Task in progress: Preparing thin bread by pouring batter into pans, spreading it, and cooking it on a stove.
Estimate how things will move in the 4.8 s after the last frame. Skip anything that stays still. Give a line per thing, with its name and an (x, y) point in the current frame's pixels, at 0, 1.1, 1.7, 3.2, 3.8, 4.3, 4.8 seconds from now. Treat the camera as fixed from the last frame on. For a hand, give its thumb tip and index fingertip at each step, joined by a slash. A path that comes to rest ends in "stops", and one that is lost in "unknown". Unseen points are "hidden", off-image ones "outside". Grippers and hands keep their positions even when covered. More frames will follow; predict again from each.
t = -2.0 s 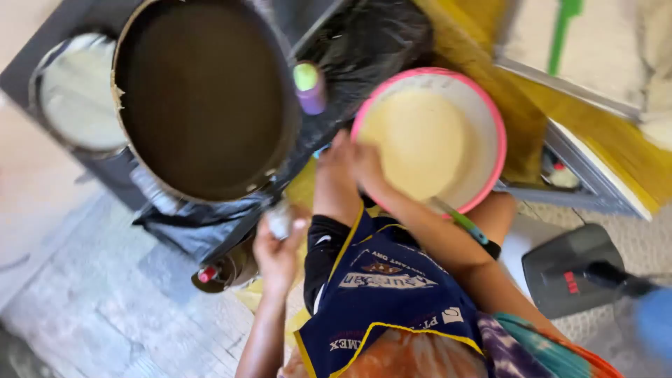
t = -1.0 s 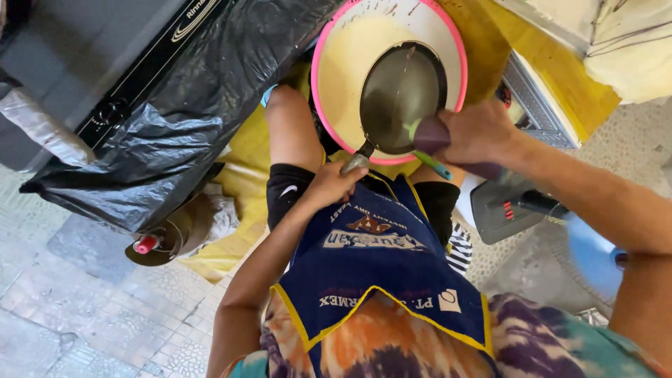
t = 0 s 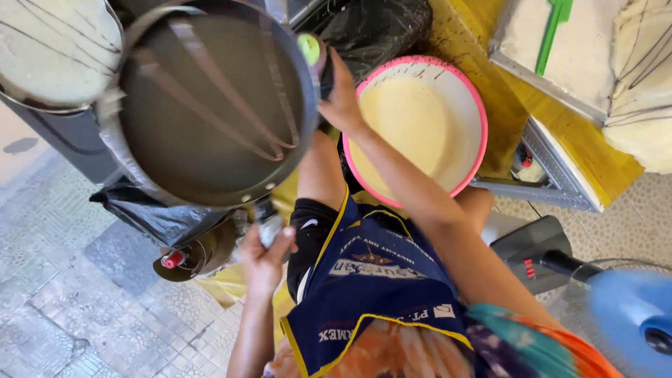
black frying pan with wrapped handle: (213, 107) (415, 107) (408, 93) (493, 149) (462, 151) (444, 137) (442, 105)
ladle with green handle: hidden (472, 162) (491, 107) (504, 142) (439, 193) (435, 196) (440, 200)
left hand: (291, 229)/(284, 233) (366, 156)/(342, 162) (369, 146)/(366, 165) (424, 201)/(411, 209) (384, 176)/(371, 165) (368, 174)/(364, 172) (384, 183)/(369, 184)
right hand: (298, 87)/(317, 46) (533, 206)/(530, 179) (539, 171)/(546, 146) (532, 205)/(553, 185) (462, 216)/(460, 203) (440, 217)/(448, 203) outside

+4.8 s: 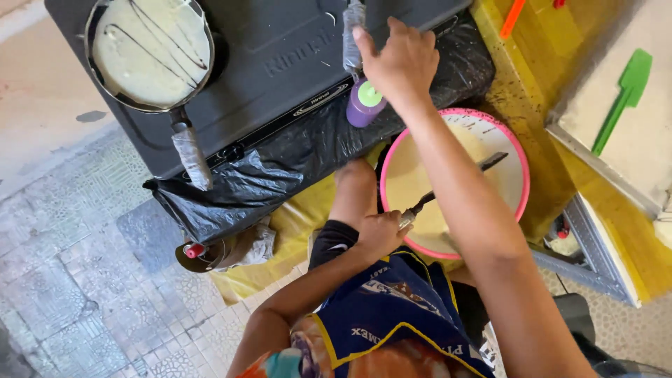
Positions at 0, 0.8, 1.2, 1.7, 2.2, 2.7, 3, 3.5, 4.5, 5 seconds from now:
black frying pan with wrapped handle: (485, 166) outside outside outside stops
black frying pan with wrapped handle: (354, 26) outside (653, 147) outside outside (550, 53) (549, 74) (323, 90) (474, 207) (408, 138)
purple squeeze bottle with green cap: (364, 104) (364, 104) (364, 104) (364, 104) (364, 104) (364, 104) (364, 104) (418, 148) (531, 242) (523, 173)
left hand: (410, 227)/(396, 223) (372, 6)/(368, 33) outside/(352, 8) (344, 198)/(340, 228) (492, 241)/(486, 232) (530, 203)/(529, 189) (494, 198)/(486, 200) (333, 239)/(333, 248) (422, 254)/(405, 262) (368, 237)/(358, 245)
right hand: (358, 31)/(391, 18) (605, 92)/(589, 78) (635, 269)/(609, 243) outside outside (547, 197)/(509, 213) (519, 227)/(509, 224) (366, 116)/(372, 104) (507, 245)/(542, 226) (507, 167)/(545, 147)

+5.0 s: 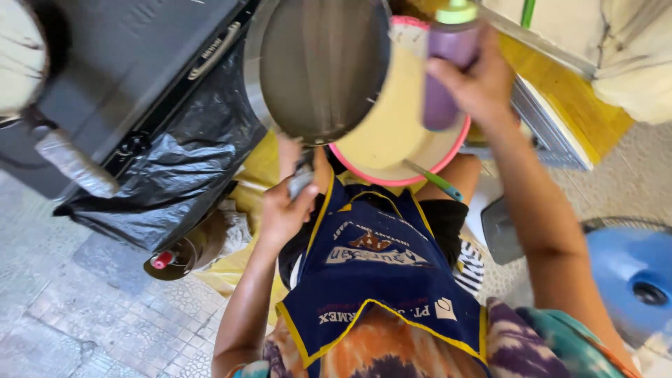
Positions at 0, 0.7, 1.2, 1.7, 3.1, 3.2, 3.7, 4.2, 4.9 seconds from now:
black frying pan with wrapped handle: (320, 63) (349, 102) (395, 103) (392, 81) (432, 123) (444, 126) (469, 114) (467, 112) (476, 116)
purple squeeze bottle with green cap: (449, 65) (276, 32) stops
ladle with green handle: (430, 178) (416, 169) (476, 149) (467, 135) (482, 129) (489, 131) (538, 123) (566, 126) (546, 127)
left hand: (314, 186)/(307, 198) (319, 199)/(300, 205) (341, 161)/(313, 166) (347, 135)/(336, 150) (399, 157)/(383, 171) (402, 168)/(386, 178) (403, 184)/(392, 191) (401, 186)/(391, 195) (406, 189)/(396, 196)
right hand: (432, 63)/(466, 28) (428, 186)/(436, 178) (516, 173)/(514, 171) (510, 183)/(512, 155) (506, 183)/(517, 159) (506, 183)/(517, 160) (543, 194)/(563, 166) (566, 199)/(583, 168) (533, 188)/(553, 163)

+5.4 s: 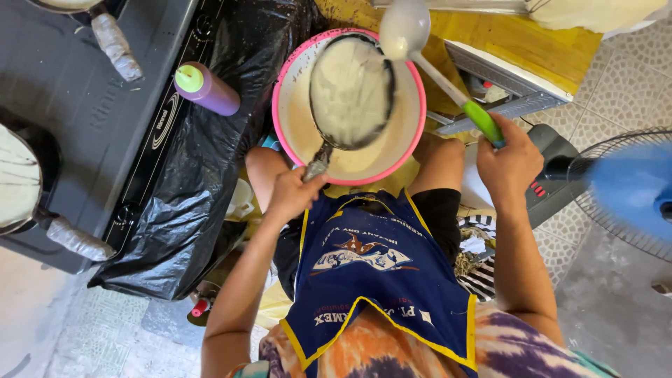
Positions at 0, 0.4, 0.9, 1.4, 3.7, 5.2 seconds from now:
black frying pan with wrapped handle: (352, 93) (364, 109) (347, 101) (299, 106) (17, 184) (17, 184)
black frying pan with wrapped handle: (17, 178) (17, 178) (17, 178) (14, 182) outside (329, 122)
purple squeeze bottle with green cap: (207, 89) (207, 89) (207, 89) (207, 89) (207, 89) (366, 113)
ladle with green handle: (443, 83) (397, 156) (381, 166) (406, 166) stops
left hand: (328, 176)/(319, 184) (293, 171)/(290, 160) (313, 169)/(303, 165) (239, 172)/(248, 177) unknown
right hand: (484, 138)/(493, 115) (432, 174)/(423, 162) (396, 172)/(404, 172) (61, 227)/(86, 224) (411, 39)/(393, 46) (354, 140)/(367, 100)

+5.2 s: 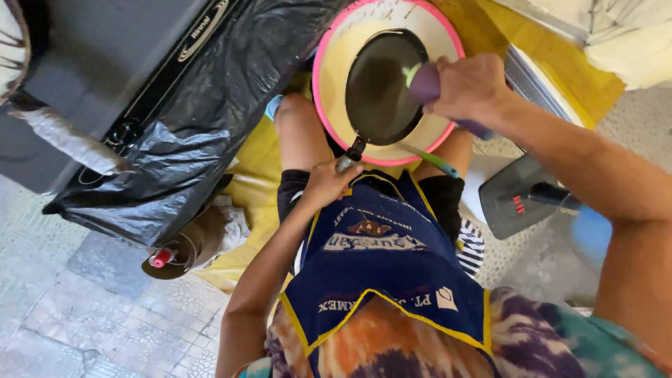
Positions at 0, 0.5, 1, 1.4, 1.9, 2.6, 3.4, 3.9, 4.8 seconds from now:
black frying pan with wrapped handle: (385, 89) (408, 79) (183, 56) (335, 53) (482, 73) (505, 86) (494, 120) (398, 63) (406, 64)
purple squeeze bottle with green cap: (441, 92) (478, 145) (294, 8) (271, 12) stops
ladle with green handle: (432, 160) (432, 160) (432, 160) (432, 160) (432, 160) (432, 160) (432, 160) (432, 160) (477, 126)
left hand: (360, 167)/(348, 179) (378, 160)/(365, 169) (262, 192)/(257, 214) (327, 169)/(306, 183) (418, 167)/(390, 173) (438, 168)/(418, 173) (427, 189)/(411, 195) (370, 146)/(353, 155) (352, 121)/(327, 127)
right hand: (419, 117)/(440, 79) (447, 143)/(474, 117) (276, 32)/outside outside/(398, 11) (598, 81)/(563, 93) (554, 245)/(550, 256) (544, 231)/(538, 230) (474, 175)/(495, 160) (528, 159)/(523, 141)

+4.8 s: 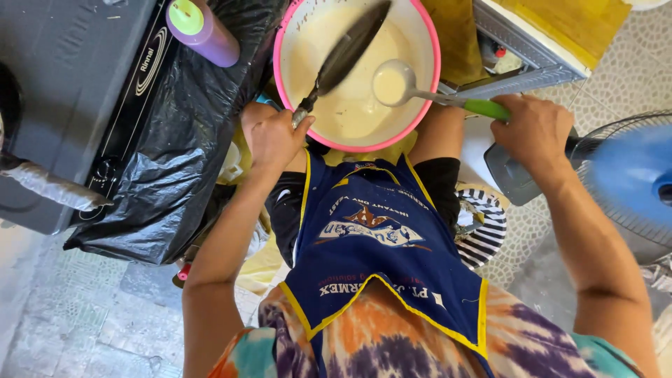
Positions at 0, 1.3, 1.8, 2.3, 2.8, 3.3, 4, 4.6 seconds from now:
black frying pan with wrapped handle: (352, 49) outside (408, 66) (425, 51) (355, 46) (350, 38) (389, 36) (380, 44)
ladle with green handle: (436, 98) (412, 51) (448, 61) (468, 40) (440, 92) (412, 106) (451, 6) (468, 68)
left hand: (311, 118)/(289, 128) (352, 87)/(356, 110) (372, 127)/(359, 141) (373, 141)/(367, 154) (322, 126)/(305, 128) (315, 133)/(298, 133) (347, 127)/(346, 140) (335, 136)/(340, 148)
right hand: (502, 120)/(494, 101) (483, 110)/(478, 82) (482, 118)/(493, 93) (499, 112)/(514, 82) (479, 135)/(480, 116) (448, 139)/(448, 126) (487, 90)/(495, 58) (481, 127)/(495, 109)

